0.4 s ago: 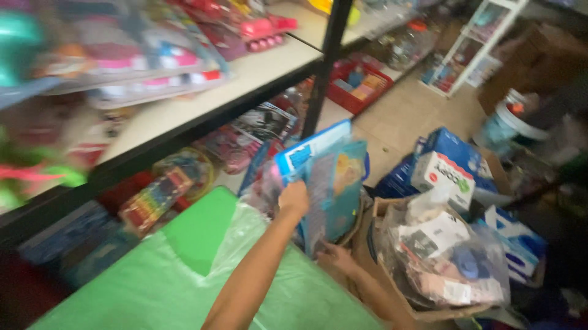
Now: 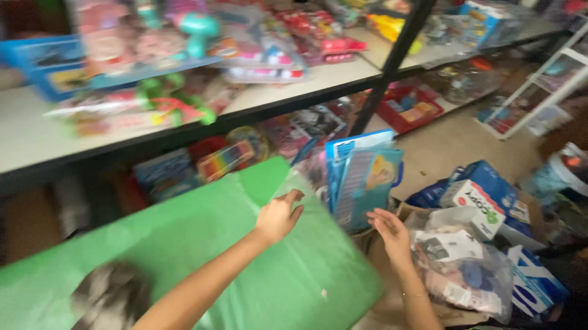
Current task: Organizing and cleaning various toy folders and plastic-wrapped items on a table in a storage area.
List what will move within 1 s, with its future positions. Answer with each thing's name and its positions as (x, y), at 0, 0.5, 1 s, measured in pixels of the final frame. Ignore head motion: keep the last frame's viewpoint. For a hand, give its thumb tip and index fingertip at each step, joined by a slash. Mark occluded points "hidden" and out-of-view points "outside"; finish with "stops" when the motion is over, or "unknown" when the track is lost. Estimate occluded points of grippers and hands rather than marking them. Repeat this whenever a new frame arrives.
gray-brown cleaning cloth: (110, 297) outside (149, 310)
left hand: (301, 209)/(299, 197) outside outside/(131, 315)
right hand: (375, 223)/(374, 213) (218, 327)/(213, 309) outside/(183, 319)

